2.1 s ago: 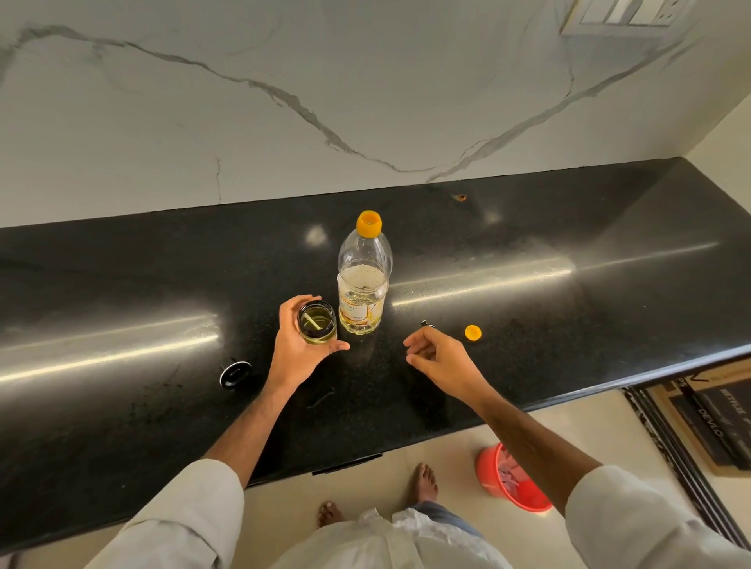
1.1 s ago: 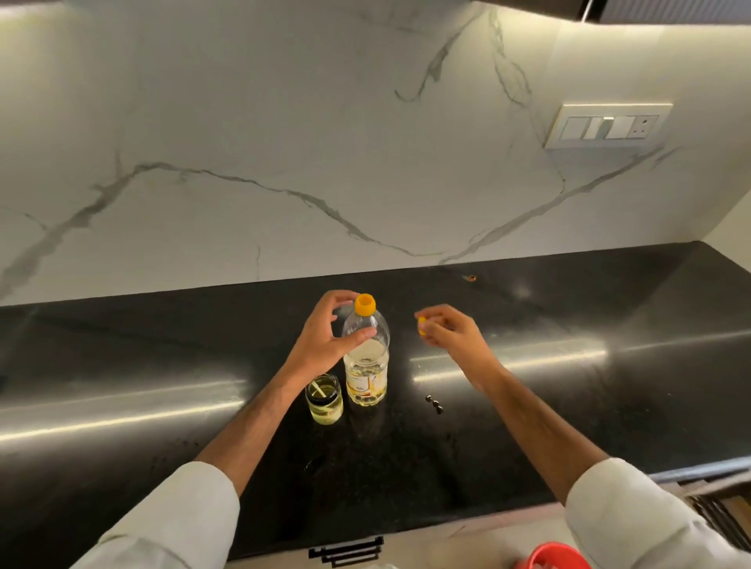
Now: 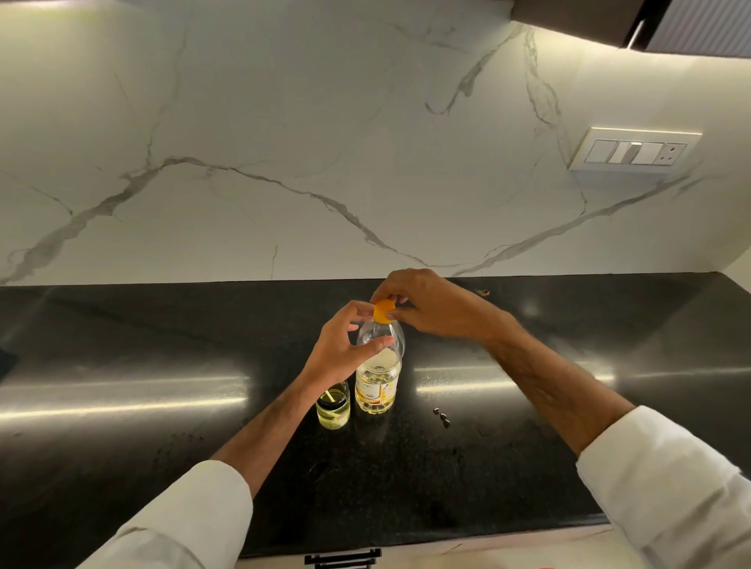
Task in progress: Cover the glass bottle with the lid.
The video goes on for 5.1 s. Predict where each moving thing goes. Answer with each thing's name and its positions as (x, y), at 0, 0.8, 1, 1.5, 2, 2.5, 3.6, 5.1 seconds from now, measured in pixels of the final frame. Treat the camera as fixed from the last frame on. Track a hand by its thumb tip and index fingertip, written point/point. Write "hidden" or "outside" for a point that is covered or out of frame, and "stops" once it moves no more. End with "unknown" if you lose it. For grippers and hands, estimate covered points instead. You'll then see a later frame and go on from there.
black spout lid: hidden hidden hidden hidden hidden hidden (241, 425) (326, 388)
plastic oil bottle: (378, 365) (379, 364) (379, 365) (382, 361) (408, 343) (416, 342) stops
yellow bottle cap: (384, 309) (383, 307) (381, 307) (391, 304) (420, 287) stops
left hand: (390, 339)/(379, 314) (391, 340)/(379, 315) (390, 340)/(379, 318) (395, 345)/(383, 310) (418, 330)/(405, 296) (389, 331)/(379, 301) (223, 441)/(220, 428) (335, 412)/(325, 379)
right hand: (384, 310)/(373, 301) (379, 312)/(375, 297) (384, 307)/(379, 297) (385, 313)/(390, 303) (414, 294)/(417, 282) (398, 297)/(402, 269) (263, 412)/(254, 411) (330, 385)/(329, 369)

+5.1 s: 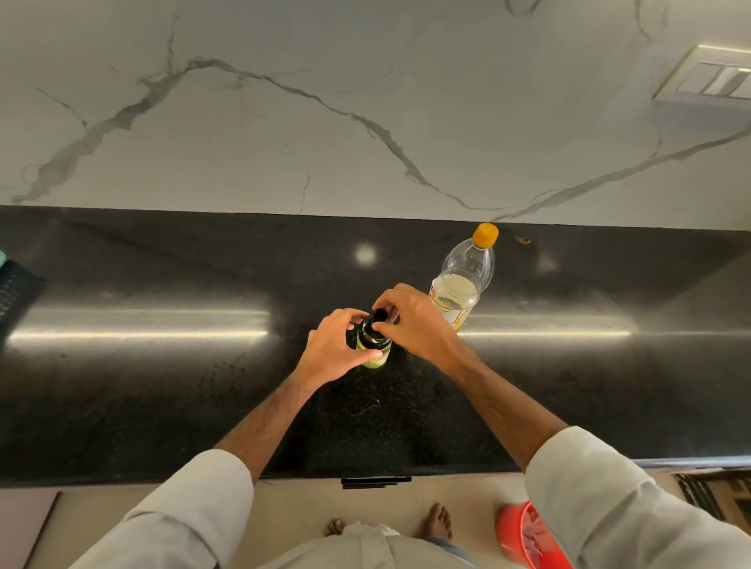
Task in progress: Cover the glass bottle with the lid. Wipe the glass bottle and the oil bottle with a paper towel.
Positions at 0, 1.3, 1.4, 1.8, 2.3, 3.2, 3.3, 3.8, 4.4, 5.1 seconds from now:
left hand: (381, 353)/(368, 319) (363, 388)/(343, 337) (349, 403)/(326, 353) (240, 479)/(200, 428) outside outside outside outside outside outside
right hand: (377, 326)/(376, 310) (372, 361)/(368, 312) (358, 385)/(351, 332) (256, 467)/(235, 406) (14, 503)/outside outside outside outside outside outside

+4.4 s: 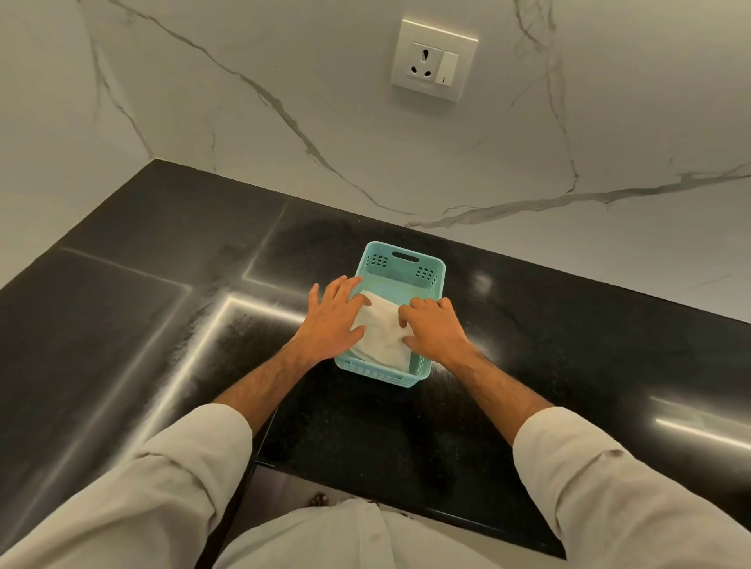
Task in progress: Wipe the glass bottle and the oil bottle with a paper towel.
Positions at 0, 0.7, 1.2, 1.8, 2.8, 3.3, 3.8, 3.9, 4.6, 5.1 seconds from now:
single white paper towel: hidden hidden hidden hidden (405, 350) (391, 329) (493, 263) (498, 269) (499, 335) (624, 450)
stack of white paper towels: (381, 332) (388, 341) (393, 341) (404, 343) (407, 282) (366, 274) (388, 330) (387, 336) (374, 326) (374, 326)
left hand: (365, 326)/(367, 301) (379, 325)/(382, 313) (397, 335)/(399, 317) (406, 344)/(411, 307) (396, 258)/(383, 234) (366, 255)/(352, 229) (395, 316)/(395, 280) (391, 333)/(393, 296) (499, 330)/(487, 317) (563, 391)/(566, 395)
right hand: (402, 336)/(402, 321) (412, 332)/(407, 322) (417, 318)/(414, 317) (425, 322)/(421, 312) (421, 276)/(426, 271) (400, 333)/(401, 325) (497, 276)/(491, 275) (503, 280)/(493, 278) (501, 340)/(501, 330) (633, 441)/(613, 430)

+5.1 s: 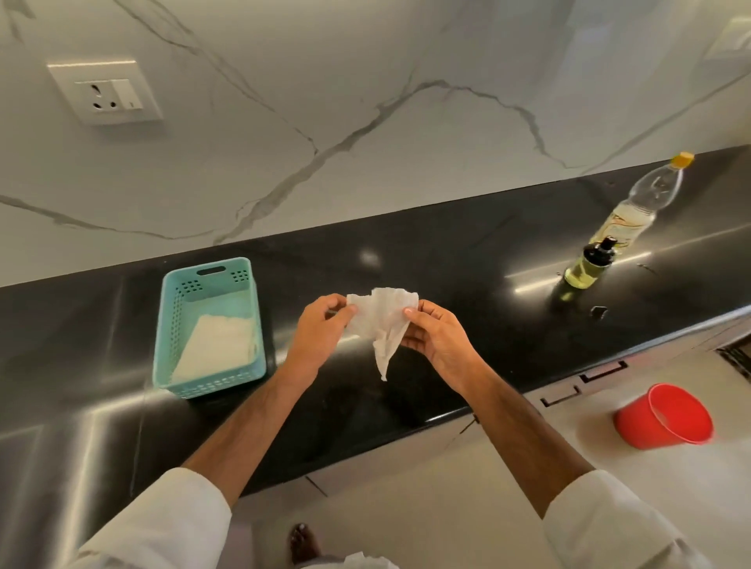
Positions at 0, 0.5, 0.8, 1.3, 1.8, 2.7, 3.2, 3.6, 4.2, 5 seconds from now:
single white paper towel: (383, 320) (564, 346) (607, 322) (614, 264) (654, 256) (705, 241) (704, 250) (710, 253) (691, 253) (696, 283)
left hand: (352, 305)/(355, 307) (496, 321)/(507, 320) (540, 308)/(531, 297) (564, 252)/(555, 239) (593, 257)/(594, 243) (627, 241)/(630, 233) (654, 254)/(629, 234) (660, 266)/(631, 254) (635, 271)/(627, 247) (634, 287)/(632, 283)
right hand: (406, 311)/(396, 311) (581, 337)/(565, 334) (619, 315)/(602, 312) (620, 264)/(635, 240) (623, 235)/(617, 235) (676, 227)/(663, 233) (664, 233)/(654, 239) (668, 232)/(658, 233) (662, 268)/(650, 249) (679, 275)/(658, 277)

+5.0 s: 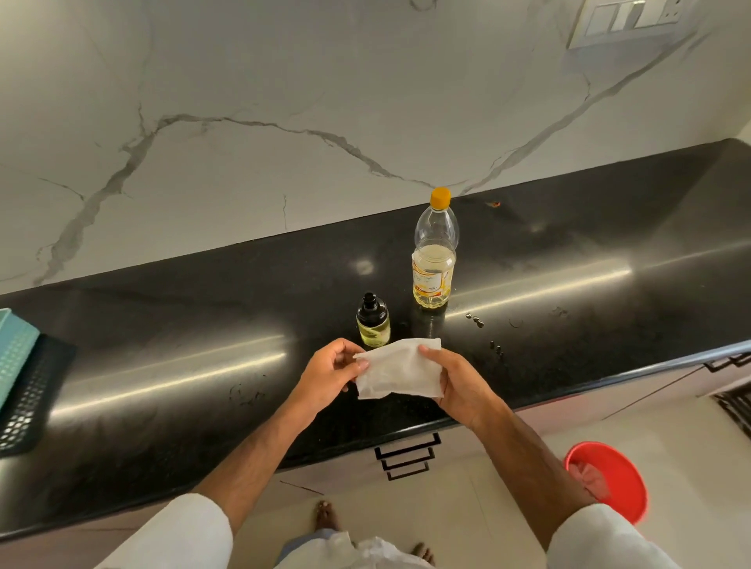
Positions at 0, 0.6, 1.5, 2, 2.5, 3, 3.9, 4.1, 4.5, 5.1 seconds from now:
small glass bottle: (374, 328) (374, 329) (372, 319) (376, 241) (352, 158) (369, 133) (342, 88) (346, 94) (333, 81) (339, 85)
black spout lid: (371, 309) (372, 310) (373, 302) (370, 194) (344, 104) (364, 73) (339, 16) (332, 11) (329, 7) (339, 14)
single white paper towel: (399, 370) (421, 330) (432, 341) (416, 217) (380, 177) (394, 133) (363, 88) (362, 137) (354, 67) (361, 67)
left hand: (364, 361)/(365, 356) (372, 340)/(367, 302) (386, 331)/(382, 305) (392, 222)/(386, 213) (369, 127)/(369, 133) (399, 96)/(387, 102) (378, 58)/(379, 58) (365, 47)/(365, 60) (366, 52)/(366, 57) (371, 44)/(367, 63)
right hand: (419, 350)/(413, 347) (442, 321)/(435, 312) (457, 335)/(455, 329) (429, 207)/(415, 189) (385, 212)/(377, 171) (391, 139)/(413, 80) (349, 138)/(377, 50) (353, 177)/(382, 97) (335, 142)/(368, 50) (332, 151)/(372, 57)

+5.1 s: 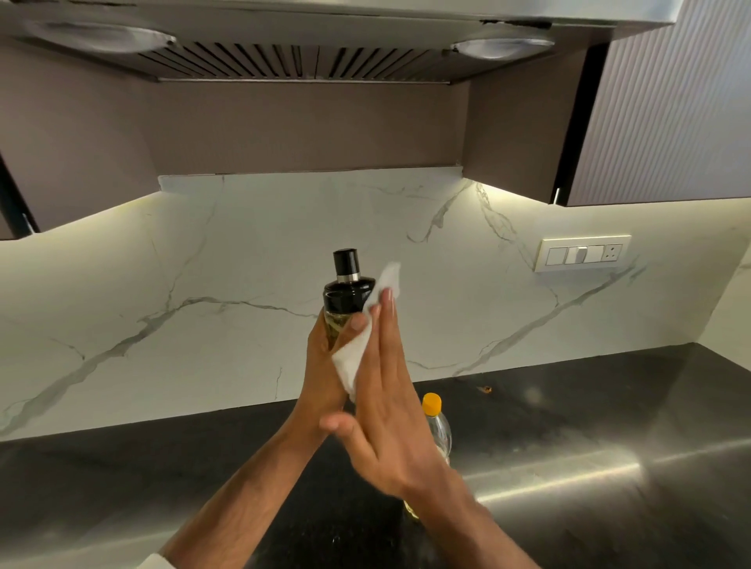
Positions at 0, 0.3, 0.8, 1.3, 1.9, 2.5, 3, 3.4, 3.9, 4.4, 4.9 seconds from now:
small glass bottle: (343, 328) (356, 353) (344, 338) (341, 329) (353, 341) (360, 330) (334, 322) (331, 317) (330, 319) (348, 323) (349, 331)
black spout lid: (349, 285) (357, 298) (339, 282) (337, 277) (339, 282) (343, 276) (336, 276) (322, 264) (321, 256) (351, 266) (350, 268)
single white paper towel: (361, 334) (382, 344) (360, 378) (351, 365) (382, 378) (387, 362) (359, 297) (346, 349) (352, 352) (378, 268) (394, 299)
left hand: (372, 319)/(368, 309) (370, 329)/(370, 309) (357, 314)/(359, 309) (357, 310)/(358, 307) (356, 313)/(363, 301) (378, 310)/(366, 298) (363, 325)/(356, 296) (348, 307)/(353, 296) (335, 294)/(344, 286) (372, 298)/(370, 276) (366, 302)/(361, 280)
right hand: (328, 411)/(372, 319) (361, 379)/(392, 306) (339, 416)/(379, 331) (318, 431)/(367, 334) (374, 364)/(365, 343) (364, 370)/(392, 325) (342, 330)/(377, 260) (317, 432)/(355, 336) (322, 460)/(351, 361) (349, 321)/(396, 246) (349, 367)/(389, 291)

